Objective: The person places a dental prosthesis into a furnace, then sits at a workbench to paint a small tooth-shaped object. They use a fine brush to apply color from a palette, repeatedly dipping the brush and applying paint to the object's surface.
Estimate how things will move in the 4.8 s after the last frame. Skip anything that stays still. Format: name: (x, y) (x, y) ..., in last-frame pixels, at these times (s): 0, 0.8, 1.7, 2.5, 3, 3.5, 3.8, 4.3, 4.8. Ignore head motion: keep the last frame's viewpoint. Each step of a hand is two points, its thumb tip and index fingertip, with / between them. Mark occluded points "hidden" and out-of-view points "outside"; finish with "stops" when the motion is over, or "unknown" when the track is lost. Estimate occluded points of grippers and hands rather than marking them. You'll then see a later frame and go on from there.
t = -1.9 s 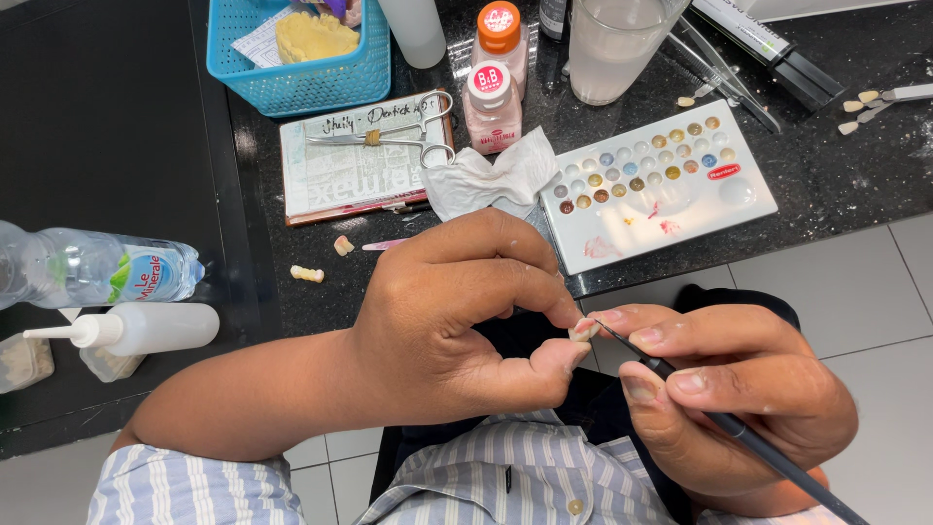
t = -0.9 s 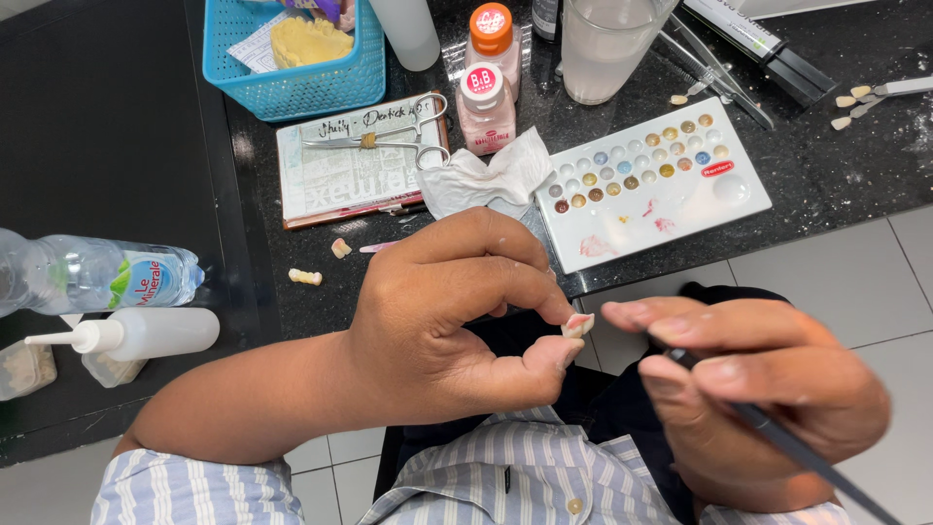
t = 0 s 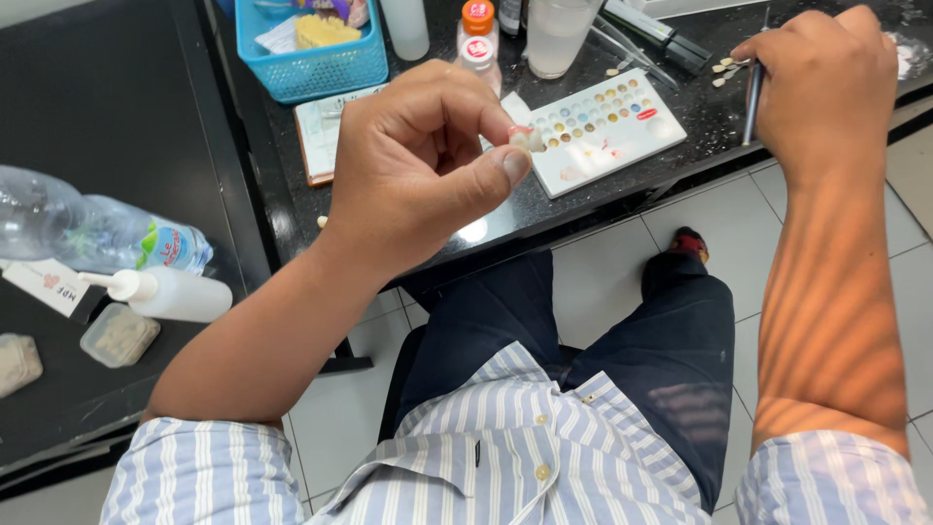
small tooth-shaped dental prosthesis: (526, 139) (400, 111) (414, 119) (481, 137) (492, 142) (488, 143) (492, 141) (490, 145) (496, 153)
black fine paintbrush: (755, 83) (689, 67) stops
lavender and pink slim applicator tool: hidden hidden outside (485, 169) (501, 185) (500, 181) (533, 171) (500, 167) (523, 186)
left hand: (516, 163)/(496, 162) (398, 130)/(391, 114) (419, 134)/(405, 123) (479, 150)/(467, 145) (494, 151)/(483, 149) (490, 153)/(480, 150) (491, 155)/(478, 154) (488, 158)/(477, 155) (493, 165)/(481, 158)
right hand: (781, 82)/(749, 72) (469, 177)/(478, 168) outside (514, 189)/(532, 193) (534, 211)/(551, 216) (530, 223)/(537, 214) (571, 194)/(572, 198) (525, 220)/(518, 192) (564, 225)/(555, 205)

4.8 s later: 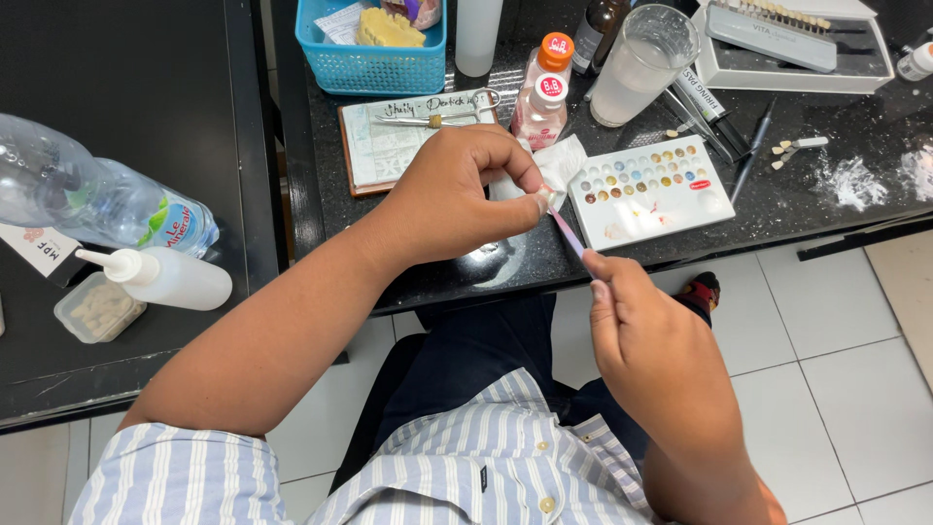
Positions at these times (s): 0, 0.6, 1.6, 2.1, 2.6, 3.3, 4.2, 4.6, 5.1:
small tooth-shaped dental prosthesis: (545, 198) (542, 201) (537, 202) (536, 193) (530, 202) (520, 230) (529, 231) stops
lavender and pink slim applicator tool: (582, 252) (568, 251) (683, 46) (555, 237) (572, 246) (799, 215) (797, 189) (757, 229) (774, 249)
left hand: (540, 210)/(527, 199) (538, 210)/(530, 204) (532, 212)/(525, 199) (532, 201)/(527, 193) (526, 213)/(523, 199) (517, 244)/(506, 232) (526, 246)/(518, 226) stops
right hand: (598, 285)/(591, 260) (576, 296)/(578, 262) (724, 21)/(722, 61) (552, 268)/(556, 250) (581, 286)/(590, 268) (807, 240)/(806, 229) (784, 173)/(792, 186) (750, 213)/(761, 227) (766, 234)/(775, 251)

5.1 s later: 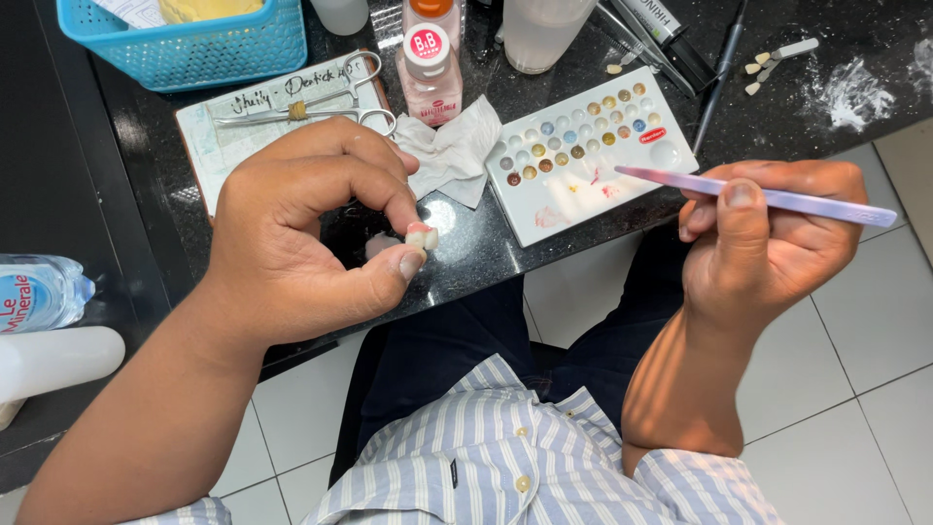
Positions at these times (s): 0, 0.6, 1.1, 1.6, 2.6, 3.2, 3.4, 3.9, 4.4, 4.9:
lavender and pink slim applicator tool: (754, 195) (736, 202) (705, 205) (654, 221) (652, 220) (721, 206) (743, 205) (692, 242) (683, 252) (677, 254)
right hand: (742, 179)/(756, 196) (736, 188)/(741, 201) (707, 196)/(707, 202) (643, 209)/(656, 214) (640, 206)/(654, 211) (713, 195)/(724, 202) (746, 196)/(752, 205) (693, 235)/(709, 244) (684, 242)/(699, 254) (685, 245)/(697, 256)

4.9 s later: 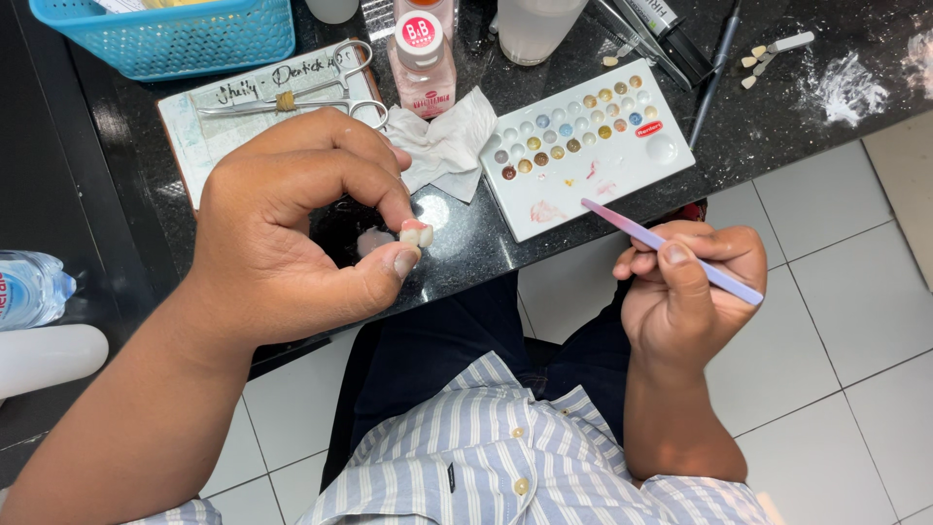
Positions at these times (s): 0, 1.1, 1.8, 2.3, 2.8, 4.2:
lavender and pink slim applicator tool: (672, 251) (630, 238) (705, 221) (686, 217) (692, 221) (640, 233)
right hand: (680, 241)/(692, 253) (617, 231)/(639, 238) (705, 209)/(719, 220) (685, 208)/(701, 220) (695, 211)/(709, 224) (631, 224)/(652, 232)

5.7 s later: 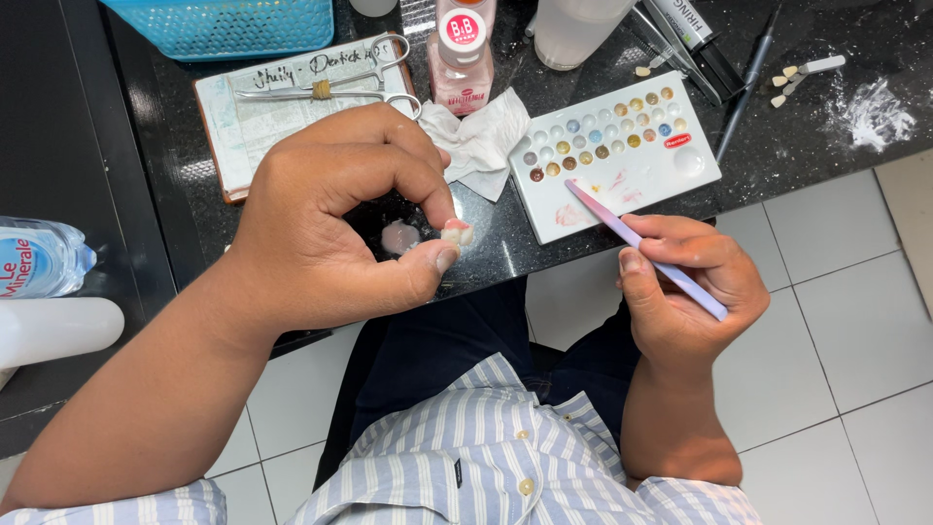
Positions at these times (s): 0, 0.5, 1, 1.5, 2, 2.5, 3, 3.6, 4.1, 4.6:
lavender and pink slim applicator tool: (646, 251) (651, 248) (648, 249) (667, 245) (651, 248) (725, 247) (706, 229) (698, 239) stops
right hand: (634, 247)/(651, 254) (641, 246)/(661, 250) (637, 245)/(655, 252) (657, 236)/(680, 244) (642, 241)/(667, 247) (728, 237)/(746, 252) (711, 221)/(722, 242) (703, 233)/(716, 248) (708, 234)/(720, 251) (709, 236)/(722, 254)

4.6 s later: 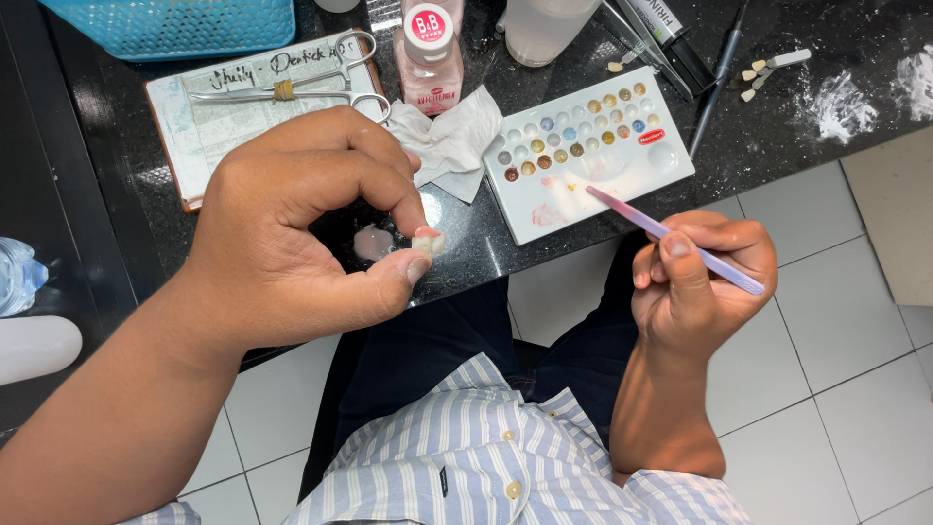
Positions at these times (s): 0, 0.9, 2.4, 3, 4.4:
lavender and pink slim applicator tool: (674, 239) (684, 249) (622, 247) (618, 246) (684, 251)
right hand: (682, 231)/(696, 248) (687, 245)/(703, 260) (608, 245)/(627, 256) (604, 247)/(623, 257) (682, 269)/(709, 254)

